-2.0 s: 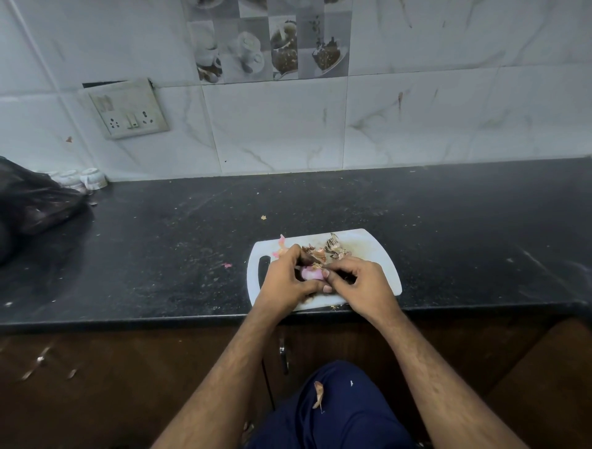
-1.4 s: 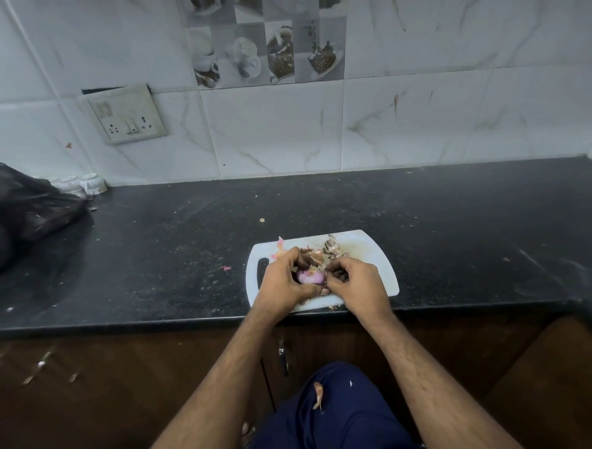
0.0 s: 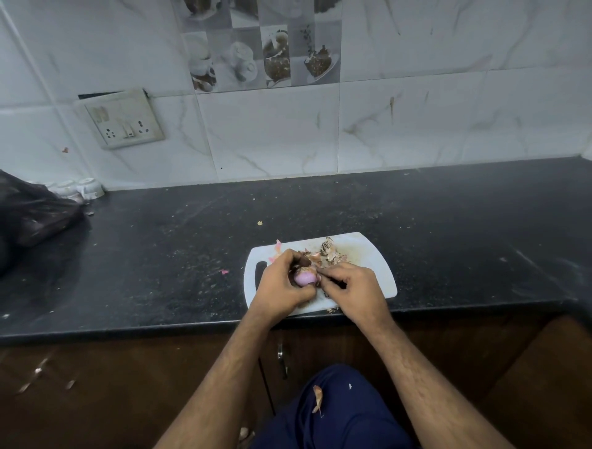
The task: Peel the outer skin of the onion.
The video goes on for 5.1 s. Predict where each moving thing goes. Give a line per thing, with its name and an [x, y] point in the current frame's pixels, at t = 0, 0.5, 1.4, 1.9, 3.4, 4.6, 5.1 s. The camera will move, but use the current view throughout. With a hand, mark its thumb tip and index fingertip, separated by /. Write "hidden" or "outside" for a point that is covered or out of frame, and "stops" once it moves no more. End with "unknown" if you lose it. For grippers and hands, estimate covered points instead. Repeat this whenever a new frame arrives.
left hand: [313, 285]/[307, 265] [314, 288]/[308, 261] [317, 283]/[313, 260] [315, 290]/[315, 259] [323, 288]/[308, 270] [318, 278]/[321, 261] [321, 284]/[310, 265]
right hand: [319, 278]/[316, 267] [320, 277]/[318, 274] [331, 264]/[327, 263] [321, 278]/[320, 271] stops

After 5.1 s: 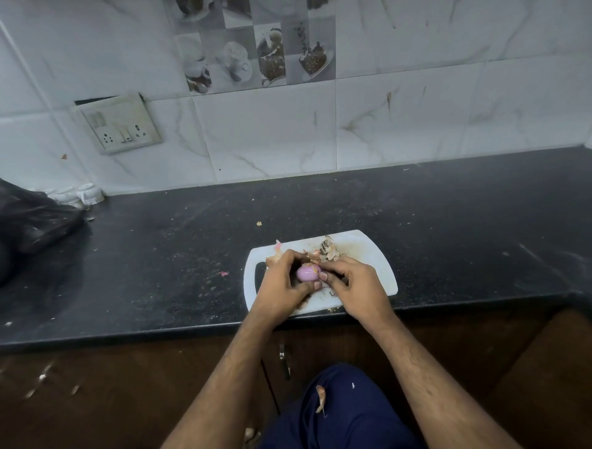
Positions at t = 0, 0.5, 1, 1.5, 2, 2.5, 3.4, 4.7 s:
left hand: [321, 283]/[309, 265] [319, 283]/[316, 268] [317, 282]/[315, 272] [315, 277]/[311, 273] [314, 274]/[313, 263] [309, 275]/[315, 256] [321, 278]/[313, 262] [312, 276]/[309, 259]
right hand: [321, 274]/[317, 261] [321, 280]/[321, 273] [320, 279]/[330, 276] [321, 274]/[329, 272] [325, 262]/[323, 251] [325, 273]/[320, 262] [323, 270]/[317, 262] [328, 274]/[316, 251]

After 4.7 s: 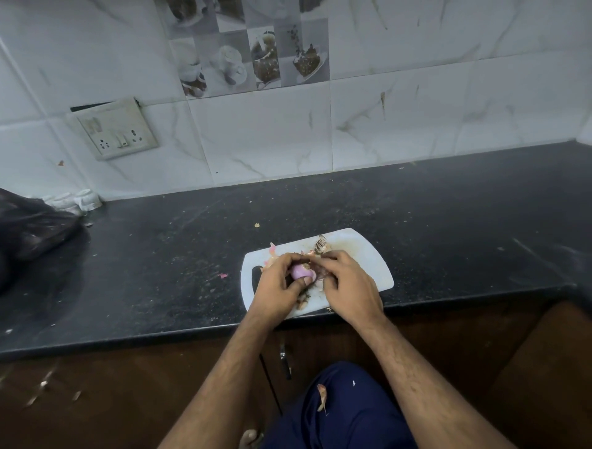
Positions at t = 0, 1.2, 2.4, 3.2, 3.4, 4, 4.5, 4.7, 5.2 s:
left hand: [310, 276]/[307, 259] [300, 266]/[307, 262] [295, 264]/[309, 260] [297, 263]/[298, 256] [299, 263]/[301, 256] [296, 260]/[300, 259] [307, 278]/[307, 258] [314, 284]/[308, 257] [322, 279]/[315, 255]
right hand: [326, 273]/[314, 251] [319, 270]/[323, 263] [316, 272]/[318, 268] [312, 268]/[309, 257] [312, 268]/[312, 259] [327, 264]/[322, 260] [327, 266]/[322, 263] [326, 262]/[324, 260] [320, 268]/[321, 265]

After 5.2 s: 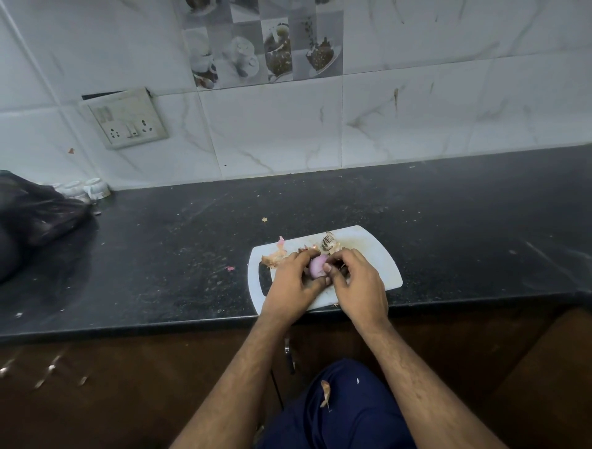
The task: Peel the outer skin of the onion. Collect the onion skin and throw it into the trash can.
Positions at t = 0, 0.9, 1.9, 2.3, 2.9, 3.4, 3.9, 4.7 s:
small red onion: [318, 267] [320, 266] [302, 259] [302, 257] [300, 255] [289, 250] [291, 253] [349, 225]
left hand: [330, 275]/[323, 251] [330, 274]/[320, 250] [315, 261]/[302, 252] [313, 260]/[301, 250] [308, 257]/[296, 248] [296, 253]/[282, 239] [305, 256]/[285, 248] [282, 233]/[282, 233]
right hand: [328, 265]/[329, 261] [327, 267]/[326, 262] [360, 263]/[349, 248] [365, 265]/[353, 245] [353, 247]/[352, 244] [341, 219]/[339, 219] [329, 227]/[321, 228] [344, 235]/[351, 217]

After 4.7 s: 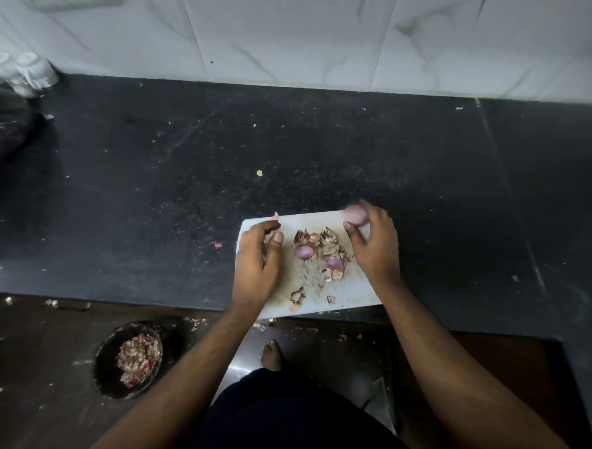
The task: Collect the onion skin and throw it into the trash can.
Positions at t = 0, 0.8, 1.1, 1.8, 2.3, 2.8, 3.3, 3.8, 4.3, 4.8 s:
pile of onion skins: [320, 250] [309, 242] [307, 253] [284, 292] [308, 273] [304, 272] [306, 274] [314, 261] [307, 256] [283, 271]
left hand: [276, 233]/[277, 224] [281, 231]/[295, 220] [265, 236]/[274, 224] [261, 235]/[262, 224] [283, 241]/[276, 228] [309, 311]/[290, 284] [289, 241]/[289, 230] [299, 243]/[295, 229] [291, 242]/[286, 225] [268, 243]/[260, 227]
right hand: [348, 226]/[361, 203] [327, 237]/[328, 224] [335, 219]/[325, 213] [288, 307]/[277, 294] [308, 271]/[302, 266] [308, 268]/[300, 262] [314, 265]/[299, 255] [338, 230]/[325, 229] [337, 221]/[327, 221] [291, 279]/[276, 264]

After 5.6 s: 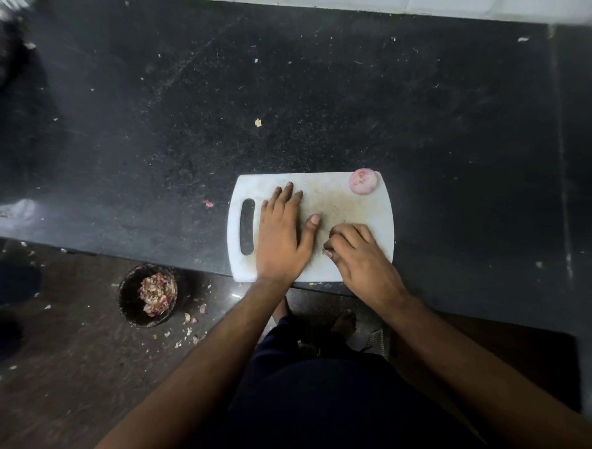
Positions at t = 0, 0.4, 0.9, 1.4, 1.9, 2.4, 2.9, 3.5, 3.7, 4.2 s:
pile of onion skins: [331, 250] [359, 233] [368, 232] [378, 232] [384, 231] [382, 233] [380, 233] [375, 233] stops
left hand: [314, 214]/[298, 194] [303, 217]/[303, 194] [349, 227]/[332, 197] [342, 277]/[295, 201] [360, 235]/[322, 197] [365, 246]/[324, 205] [328, 223]/[321, 197] [357, 225]/[336, 195] [342, 232]/[322, 194] [328, 207]/[322, 195]
right hand: [328, 249]/[329, 248] [359, 222]/[348, 222] [379, 206]/[364, 214] [393, 196]/[377, 225] [404, 194]/[384, 223] [400, 197]/[381, 225] [394, 197]/[380, 227] [386, 200]/[374, 230] stops

